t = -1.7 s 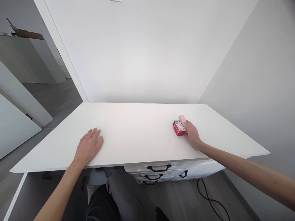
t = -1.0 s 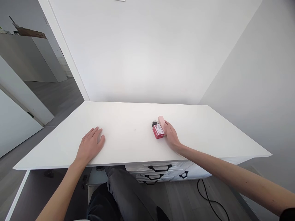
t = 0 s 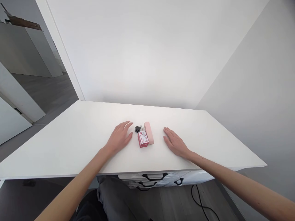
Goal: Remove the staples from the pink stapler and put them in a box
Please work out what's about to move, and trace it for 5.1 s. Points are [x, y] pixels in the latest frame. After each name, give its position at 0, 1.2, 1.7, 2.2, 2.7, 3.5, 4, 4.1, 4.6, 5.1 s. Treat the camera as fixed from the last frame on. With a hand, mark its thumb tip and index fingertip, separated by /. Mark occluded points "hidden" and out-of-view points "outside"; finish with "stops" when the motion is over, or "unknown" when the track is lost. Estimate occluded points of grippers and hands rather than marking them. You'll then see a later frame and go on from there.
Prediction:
black-headed keys: [138, 129] [100, 118] [99, 120] stops
red and white staple box: [143, 138] [143, 138] [143, 138] [143, 138] [135, 131] [90, 128] [84, 133] [81, 134] [87, 138] [77, 146]
red and white staple box: [143, 142] [143, 142] [143, 142] [143, 142] [135, 136] [94, 127] [94, 134] stops
red and white staple box: [143, 145] [143, 145] [143, 145] [143, 145] [136, 139] [100, 127] [103, 130] stops
left hand: [131, 132]/[132, 124] [103, 118]/[99, 115] [102, 121]/[98, 116] [143, 146]/[139, 124] [138, 141]/[132, 123] [105, 129]/[92, 119] [98, 135]/[84, 124] [97, 135]/[84, 127] [99, 138]/[92, 126] [104, 139]/[106, 128]

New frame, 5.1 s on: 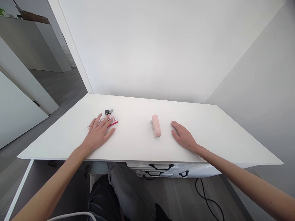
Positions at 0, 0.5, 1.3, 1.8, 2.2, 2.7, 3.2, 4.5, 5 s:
pink stapler: [156, 126] [156, 126] [148, 127] [148, 127] [147, 128] [148, 129] [151, 129] [150, 130] [147, 131]
left hand: [113, 129]/[114, 119] [109, 127]/[98, 118] [116, 132]/[118, 122] [143, 131]/[143, 127] [145, 131]/[144, 130] [147, 134]/[144, 133] [150, 136]/[148, 136] [149, 134]/[147, 135] [126, 122]/[124, 124]
right hand: [173, 131]/[170, 124] [165, 128]/[164, 123] [146, 133]/[147, 128] [148, 131]/[148, 127] [147, 131]/[147, 129] [147, 132]/[147, 129] [150, 130]/[148, 127] [150, 131]/[148, 128] [146, 134]/[147, 132]

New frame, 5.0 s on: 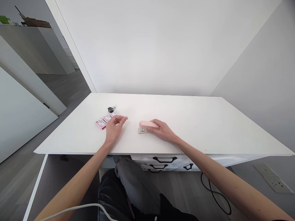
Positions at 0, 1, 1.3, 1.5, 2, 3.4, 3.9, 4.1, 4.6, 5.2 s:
pink stapler: [148, 126] [126, 111] stops
red and white staple box: [114, 115] [114, 115] [114, 115] [114, 115] hidden [136, 130] [140, 136] [142, 136] [147, 141] [149, 145]
strip of metal staples: [127, 119] [125, 120] [127, 120] [129, 120] [146, 129] [145, 133] [146, 131] [146, 131] [146, 132] [141, 139]
left hand: [127, 117]/[125, 119] [125, 118]/[122, 119] [126, 119]/[123, 120] [124, 120]/[123, 119] [127, 125]/[125, 117] [139, 134]/[135, 122] [142, 140]/[141, 125] [138, 132]/[135, 125] [137, 134]/[138, 127] [140, 135]/[142, 128]
right hand: [147, 128]/[148, 126] [129, 120]/[129, 115] [127, 121]/[127, 122] [130, 120]/[132, 120] [147, 130]/[147, 130] [146, 136]/[146, 136] [147, 131]/[148, 133] [148, 131]/[147, 133] [147, 132]/[147, 130] [142, 141]/[139, 139]

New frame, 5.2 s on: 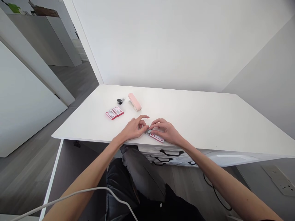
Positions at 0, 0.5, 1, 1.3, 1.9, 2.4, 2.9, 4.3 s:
red and white staple box: [157, 136] [156, 137] [156, 134] [156, 133] [157, 133] [151, 123] [155, 128] [153, 128]
left hand: [149, 126]/[151, 119] [149, 126]/[151, 120] [151, 130]/[154, 122] [151, 130]/[155, 121] [156, 136]/[155, 130] [151, 129]/[147, 119] [154, 135]/[152, 123] [155, 134]/[153, 121]
right hand: [151, 132]/[148, 130] [152, 133]/[151, 126] [151, 138]/[149, 126] [151, 137]/[150, 126] [162, 116]/[161, 119] [160, 120]/[160, 119] [156, 125]/[157, 119] [161, 122]/[162, 116]

